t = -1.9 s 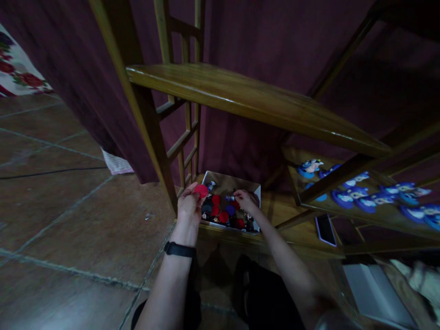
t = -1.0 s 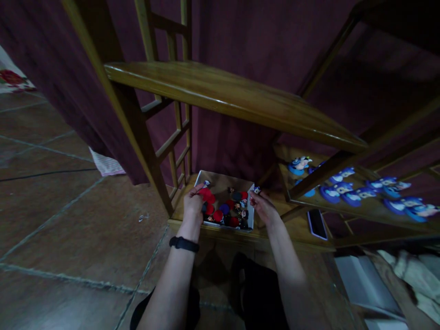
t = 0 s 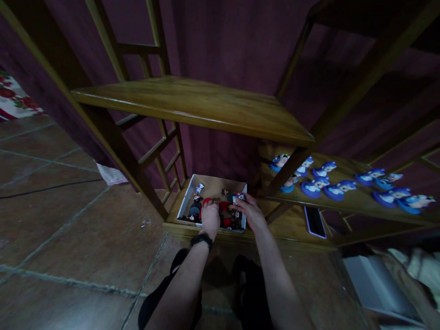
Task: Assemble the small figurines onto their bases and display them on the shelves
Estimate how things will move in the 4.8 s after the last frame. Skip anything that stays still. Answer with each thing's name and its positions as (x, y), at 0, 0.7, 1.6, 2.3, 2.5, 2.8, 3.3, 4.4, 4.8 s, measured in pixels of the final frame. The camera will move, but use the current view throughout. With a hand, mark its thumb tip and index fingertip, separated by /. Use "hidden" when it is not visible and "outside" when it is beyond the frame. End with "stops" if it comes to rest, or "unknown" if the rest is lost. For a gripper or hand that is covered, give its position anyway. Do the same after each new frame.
small purple-haired figurine: (239, 197) (236, 198) (236, 197) (237, 197) (235, 196) (234, 197) (230, 199) (230, 209) (233, 248)
round purple base: hidden hidden (228, 195) (230, 195) (226, 196) (224, 199) (224, 201) (227, 216) (231, 260)
left hand: (215, 210)/(218, 205) (214, 209)/(216, 206) (228, 205)/(229, 200) (229, 204)/(230, 198) (229, 201)/(230, 198) (229, 203)/(229, 200) (227, 206)/(225, 204) (225, 214)/(225, 209) (228, 252)/(226, 247)
right hand: (237, 198)/(239, 196) (230, 201)/(234, 197) (232, 200)/(234, 196) (233, 201)/(237, 197) (232, 198)/(236, 194) (231, 199)/(233, 194) (229, 203)/(227, 198) (231, 215)/(227, 215) (237, 258)/(232, 259)

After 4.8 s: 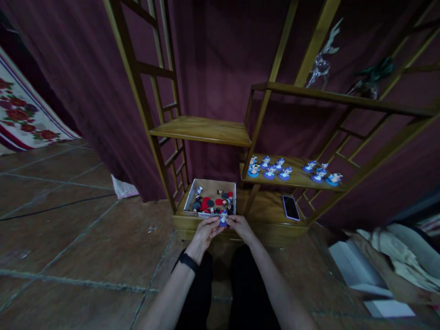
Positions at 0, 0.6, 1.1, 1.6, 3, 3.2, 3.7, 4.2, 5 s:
small purple-haired figurine: (223, 217) (226, 232) (226, 232) (225, 232) (227, 227) (227, 228) (227, 226) (232, 228) (299, 205)
round purple base: (223, 225) (226, 238) (226, 238) (225, 237) (223, 230) (224, 231) (226, 231) (229, 235) (291, 209)
left hand: (221, 221)/(219, 219) (224, 233)/(223, 231) (224, 234)/(221, 233) (222, 232)/(223, 232) (225, 233)/(223, 228) (226, 233)/(224, 230) (224, 230)/(223, 226) (228, 233)/(228, 228) (226, 230)/(228, 223)
right hand: (225, 220)/(223, 224) (228, 234)/(226, 233) (227, 234)/(226, 232) (230, 231)/(227, 229) (227, 230)/(227, 221) (227, 231)/(227, 223) (231, 229)/(229, 221) (231, 232)/(230, 226) (295, 209)/(297, 201)

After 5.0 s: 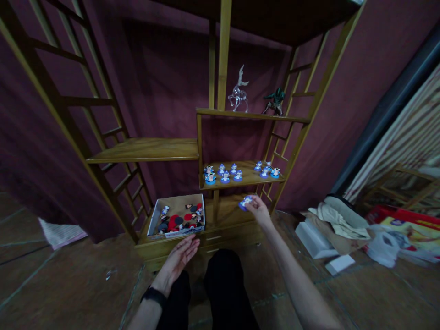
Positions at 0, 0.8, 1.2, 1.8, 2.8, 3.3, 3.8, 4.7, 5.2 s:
small purple-haired figurine: (246, 201) (246, 167) stops
round purple base: (243, 206) (244, 171) stops
right hand: (246, 205)/(248, 198) (247, 171)/(245, 165) (257, 160)/(252, 157) (259, 167)/(256, 164) (266, 174)/(262, 171) (264, 163)/(262, 161) (268, 165)/(265, 163) unknown

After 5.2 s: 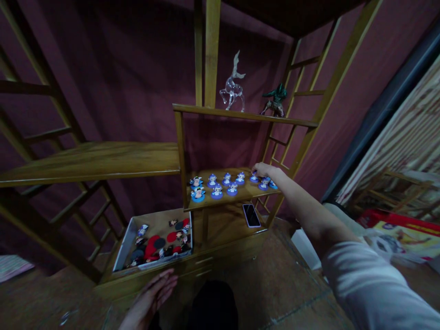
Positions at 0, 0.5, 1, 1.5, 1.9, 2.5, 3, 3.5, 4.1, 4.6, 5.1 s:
small purple-haired figurine: (143, 230) (143, 230) (143, 230) (143, 230) (154, 231) (174, 231) (180, 226) (181, 222) (179, 221) (179, 221) (171, 218)
round red base: (154, 240) (154, 240) (154, 240) (154, 240) (154, 240) (154, 240) (154, 240) (154, 240) hidden hidden (167, 226)
left hand: (171, 278)/(172, 271) (167, 280)/(169, 272) (134, 268)/(134, 260) (117, 250)/(112, 245) (116, 243)/(112, 238) (134, 238)/(135, 235) (166, 248)/(171, 240) (147, 256)/(147, 258) (157, 241)/(164, 232) (159, 240)/(161, 231) (162, 229)/(164, 224)
right hand: (256, 176)/(251, 174) (252, 169)/(249, 165) (189, 265)/(184, 263) (153, 236)/(146, 236) (145, 234)/(142, 235) (174, 231)/(176, 229) (180, 226)/(182, 223) (181, 221)/(182, 220) (178, 221)/(180, 219) (177, 222)/(179, 220) (171, 220)/(172, 214)

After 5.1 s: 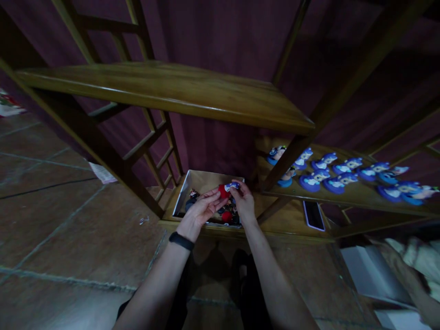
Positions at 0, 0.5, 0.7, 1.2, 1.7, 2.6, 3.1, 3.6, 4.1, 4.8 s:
small purple-haired figurine: (232, 186) (232, 188) (230, 188) (228, 189) (222, 190) (219, 193) (226, 197) (218, 193) (219, 197) (224, 211)
round red base: (223, 191) (224, 190) (222, 192) (221, 190) (215, 191) (217, 191) (221, 191) (217, 197) (218, 200) hidden
left hand: (221, 195)/(222, 189) (224, 193)/(222, 190) (223, 193)/(221, 191) (223, 195)/(221, 192) (218, 195)/(217, 192) (219, 198)/(217, 193) (223, 199)/(222, 193) (220, 201)/(216, 194) (223, 203)/(218, 199) (224, 219)/(220, 207)
right hand: (232, 189)/(232, 181) (233, 190)/(234, 183) (232, 190)/(232, 183) (230, 191)/(231, 186) (224, 193)/(225, 186) (226, 194)/(222, 188) (230, 194)/(228, 189) (220, 199)/(219, 193) (220, 203)/(219, 199) (225, 217)/(222, 207)

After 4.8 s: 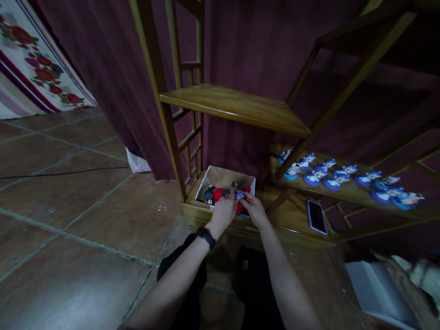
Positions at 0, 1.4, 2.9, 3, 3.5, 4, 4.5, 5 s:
small purple-haired figurine: (240, 195) (242, 234) (237, 226) (237, 225) (236, 226) (242, 225) (351, 217) (371, 183)
round red base: hidden hidden (235, 235) (235, 235) (234, 235) (238, 233) (338, 219) (360, 187)
left hand: (239, 202)/(236, 194) (235, 234)/(241, 224) (234, 229)/(231, 227) (234, 230)/(232, 226) (233, 231)/(232, 227) (236, 233)/(236, 228) (230, 229)/(231, 223) (231, 229)/(232, 223)
right hand: (240, 201)/(238, 194) (241, 238)/(241, 227) (239, 232)/(239, 229) (239, 233)/(239, 230) (239, 233)/(240, 230) (238, 233)/(239, 224) (342, 221)/(344, 212) (362, 188)/(369, 180)

